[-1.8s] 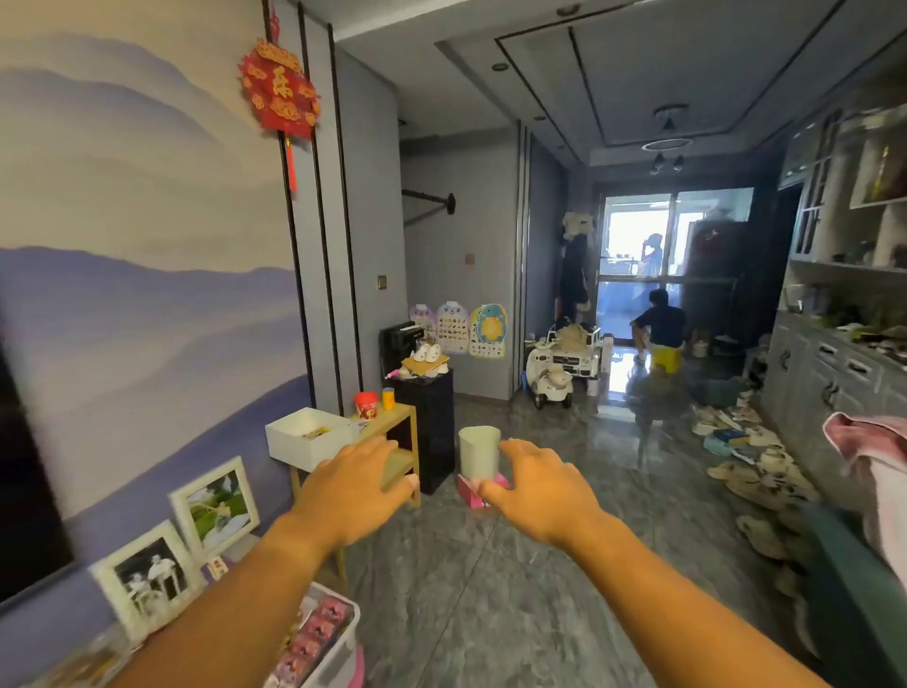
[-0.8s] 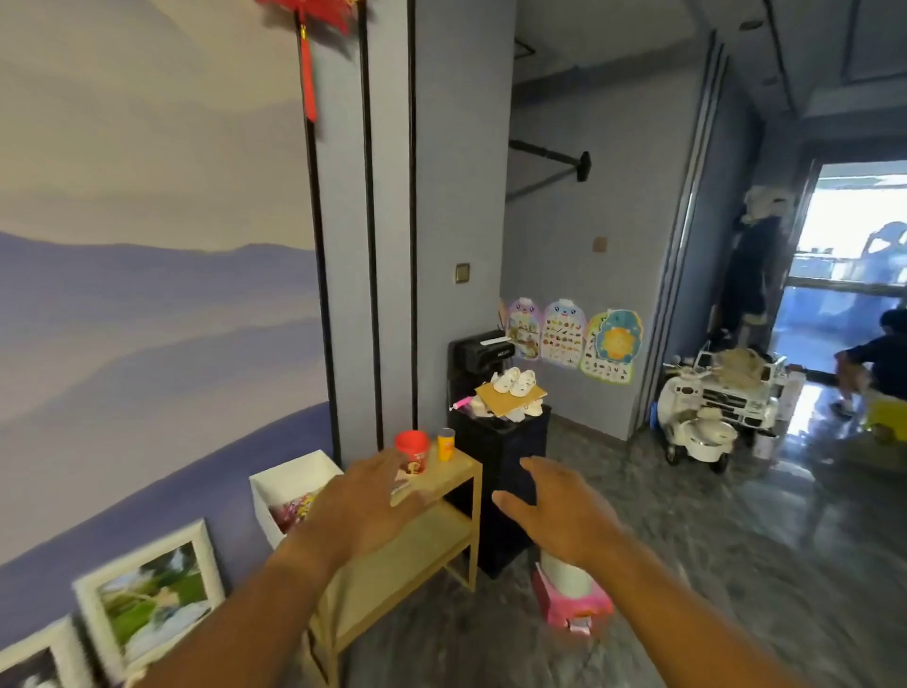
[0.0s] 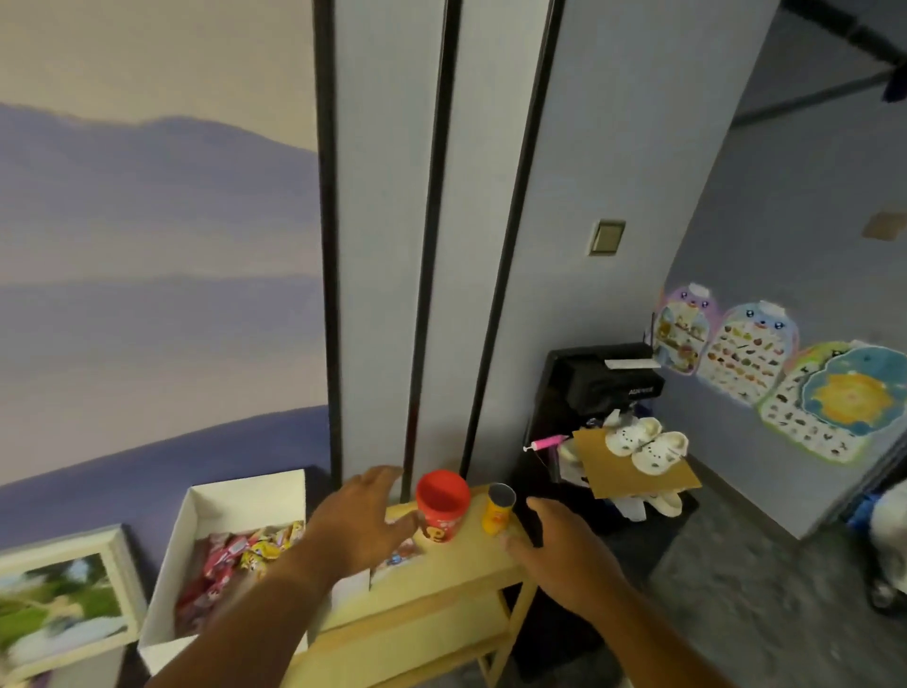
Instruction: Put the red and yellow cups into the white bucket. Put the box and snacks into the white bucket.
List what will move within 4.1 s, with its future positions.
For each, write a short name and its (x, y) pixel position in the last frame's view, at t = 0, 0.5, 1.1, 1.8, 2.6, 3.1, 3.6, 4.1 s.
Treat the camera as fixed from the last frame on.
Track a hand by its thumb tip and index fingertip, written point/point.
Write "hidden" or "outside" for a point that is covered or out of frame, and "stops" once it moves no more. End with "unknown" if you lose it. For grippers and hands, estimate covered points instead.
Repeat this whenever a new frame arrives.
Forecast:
red cup: (442, 504) (442, 504) (461, 496) (686, 617) outside (695, 660) stops
small yellow cup: (497, 508) (497, 508) (499, 514) outside outside outside stops
left hand: (426, 510)/(403, 462) (461, 491)/(424, 454) (481, 514)/(448, 469) (701, 650)/(677, 568) outside/(670, 667) (703, 575)/(684, 547) (539, 458)/(517, 428) (359, 505)/(328, 472)
right hand: (503, 530)/(528, 490) (498, 493)/(512, 458) (489, 513)/(505, 485) (706, 673)/(737, 656) outside (727, 588)/(735, 572) (580, 457)/(593, 426) (390, 492)/(399, 457)

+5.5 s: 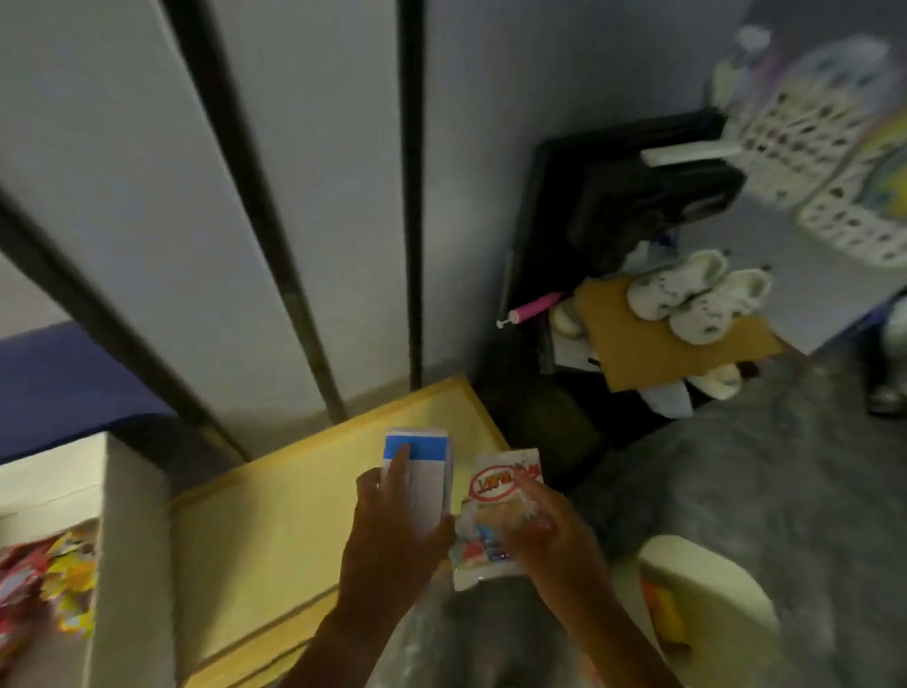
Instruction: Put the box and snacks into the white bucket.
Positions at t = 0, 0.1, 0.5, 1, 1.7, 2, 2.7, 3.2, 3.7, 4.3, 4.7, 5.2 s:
white and blue box: (419, 479) (507, 492) (719, 568) (697, 598) hidden hidden hidden hidden hidden (685, 606) stops
white snack packet with red logo: (496, 516) (588, 537) (779, 632) (721, 618) hidden hidden hidden hidden hidden hidden hidden hidden
bunch of red and yellow snack packets: (45, 584) (45, 584) (45, 584) (45, 584) (45, 584) (45, 584) (45, 584) (55, 566) (5, 570) (107, 380) (870, 539) (786, 591)
left hand: (464, 516)/(407, 450) (553, 540)/(495, 453) (771, 614)/(727, 528) (747, 628)/(701, 553) (612, 491)/(574, 424) (101, 527)/(68, 443) outside (26, 608)/outside outside (113, 433)/(14, 339) (886, 599)/(898, 519) (760, 598)/(757, 545)
right hand: (507, 527)/(511, 486) (599, 556)/(611, 527) (794, 651)/(827, 614) (723, 623)/(746, 593) (623, 496)/(632, 444) (223, 505)/(260, 419) outside (13, 617)/(76, 532) outside/(29, 530) (88, 457)/(182, 353) (847, 593)/outside (790, 626)/(833, 598)

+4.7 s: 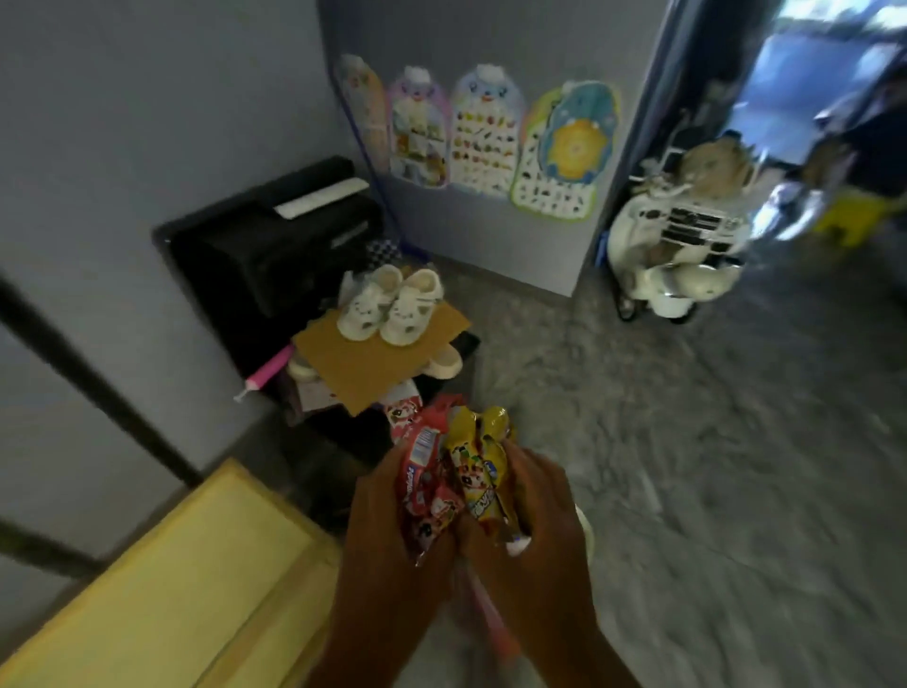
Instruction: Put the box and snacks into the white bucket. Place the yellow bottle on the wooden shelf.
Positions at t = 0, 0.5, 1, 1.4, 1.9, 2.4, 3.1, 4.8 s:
bunch of red and yellow snack packets: (453, 468) (554, 500) (519, 549) (519, 549) hidden hidden hidden hidden
left hand: (471, 508)/(445, 449) (540, 518)/(526, 477) (529, 523)/(513, 492) (492, 442)/(455, 399) unknown
right hand: (459, 516)/(500, 444) (563, 528)/(583, 487) (538, 529)/(554, 507) (511, 441)/(522, 404) unknown

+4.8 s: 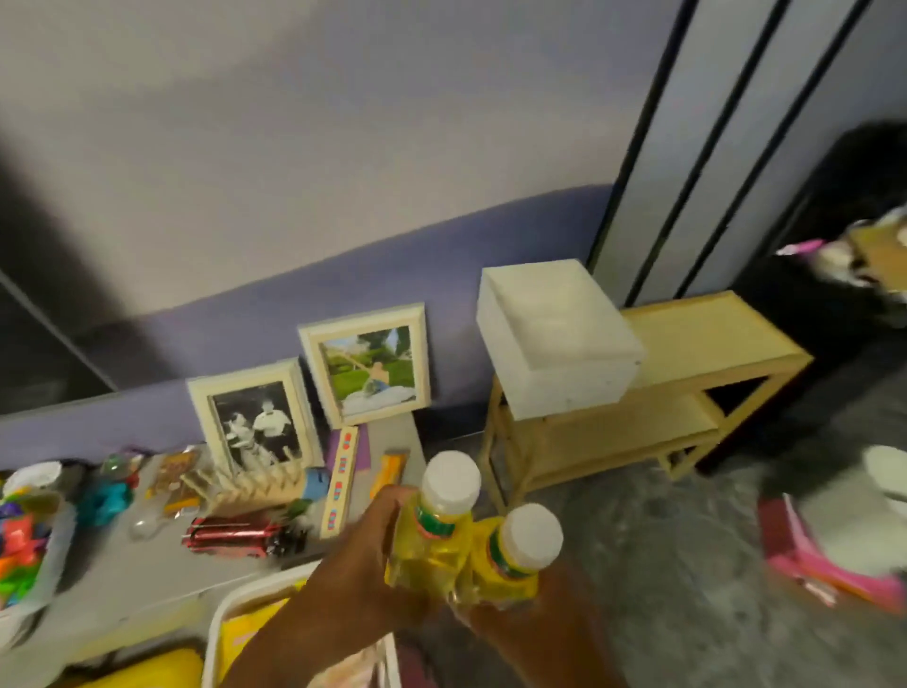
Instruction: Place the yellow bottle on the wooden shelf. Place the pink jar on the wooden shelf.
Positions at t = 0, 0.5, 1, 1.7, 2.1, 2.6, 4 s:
yellow drink bottle with white cap: (434, 532) (649, 404) (800, 314) (719, 294) (720, 288) (726, 283) (726, 283)
yellow drink bottle with white cap: (507, 560) (733, 402) (867, 307) (752, 283) stops

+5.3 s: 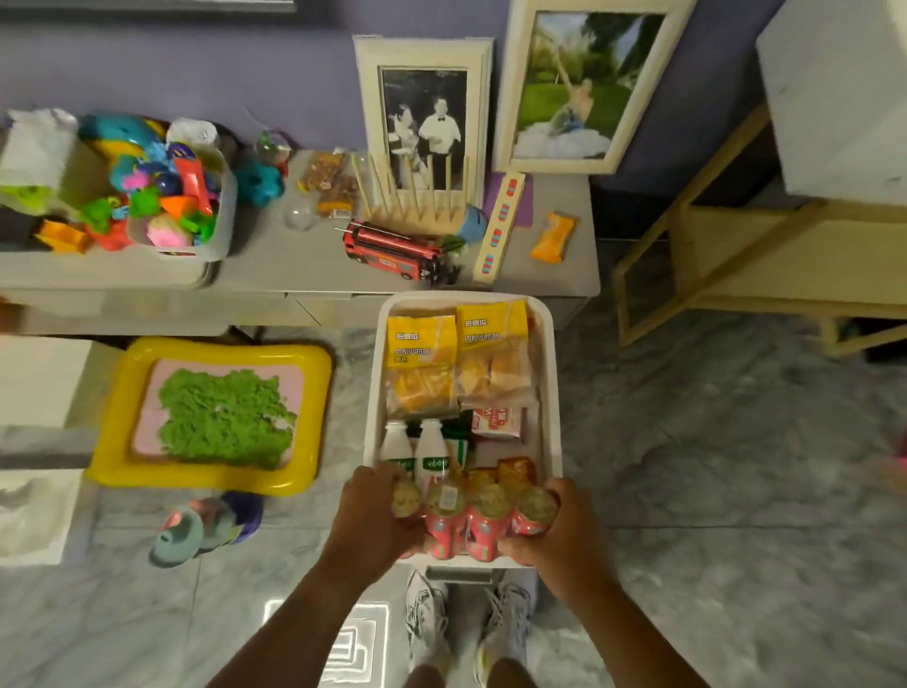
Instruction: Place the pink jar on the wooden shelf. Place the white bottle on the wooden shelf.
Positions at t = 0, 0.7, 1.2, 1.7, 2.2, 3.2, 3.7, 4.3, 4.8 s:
four-pack of pink jars: (471, 516) outside outside outside outside outside stops
left hand: (432, 544)/(408, 496) outside outside outside outside outside outside unknown
right hand: (499, 554)/(529, 504) outside outside outside outside outside outside unknown

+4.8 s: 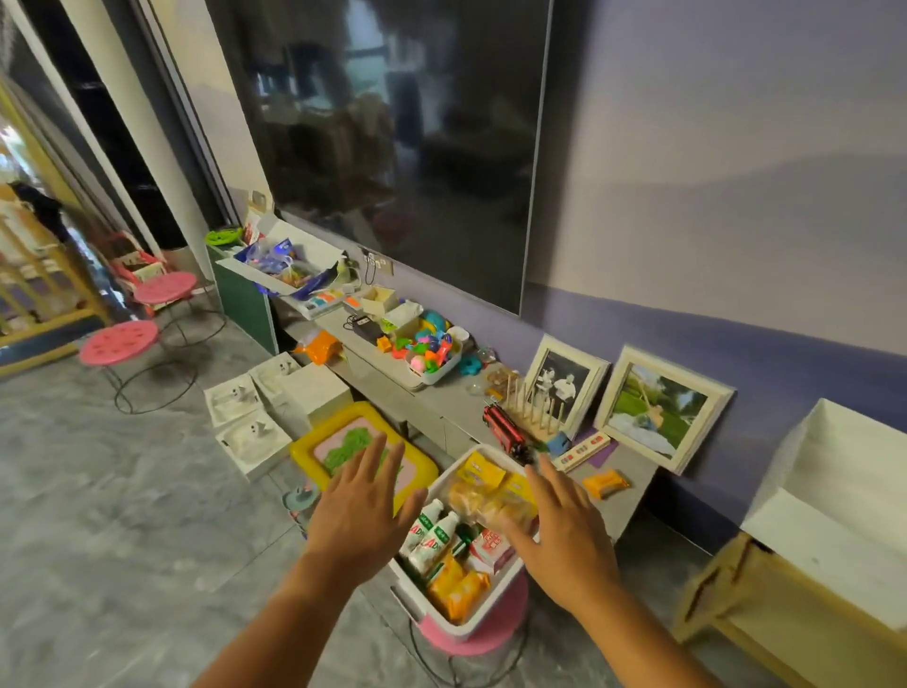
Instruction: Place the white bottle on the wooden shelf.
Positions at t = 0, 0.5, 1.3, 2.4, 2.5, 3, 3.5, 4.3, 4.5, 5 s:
white bottle with green label: (421, 528) (421, 528) (430, 504) (479, 482) (508, 470) (793, 577) outside outside outside outside
white bottle with green label: (435, 543) (435, 543) (439, 532) (493, 515) (522, 509) (870, 620) outside outside outside outside
left hand: (426, 486)/(401, 435) (435, 433)/(434, 406) (426, 524)/(436, 500) (476, 502)/(496, 476) (504, 491)/(525, 469) (783, 618)/(819, 580) outside outside outside outside
right hand: (501, 511)/(527, 463) (471, 463)/(504, 447) (416, 529)/(440, 529) (470, 522)/(500, 498) (494, 519)/(532, 490) (813, 615)/(870, 593) outside outside outside outside

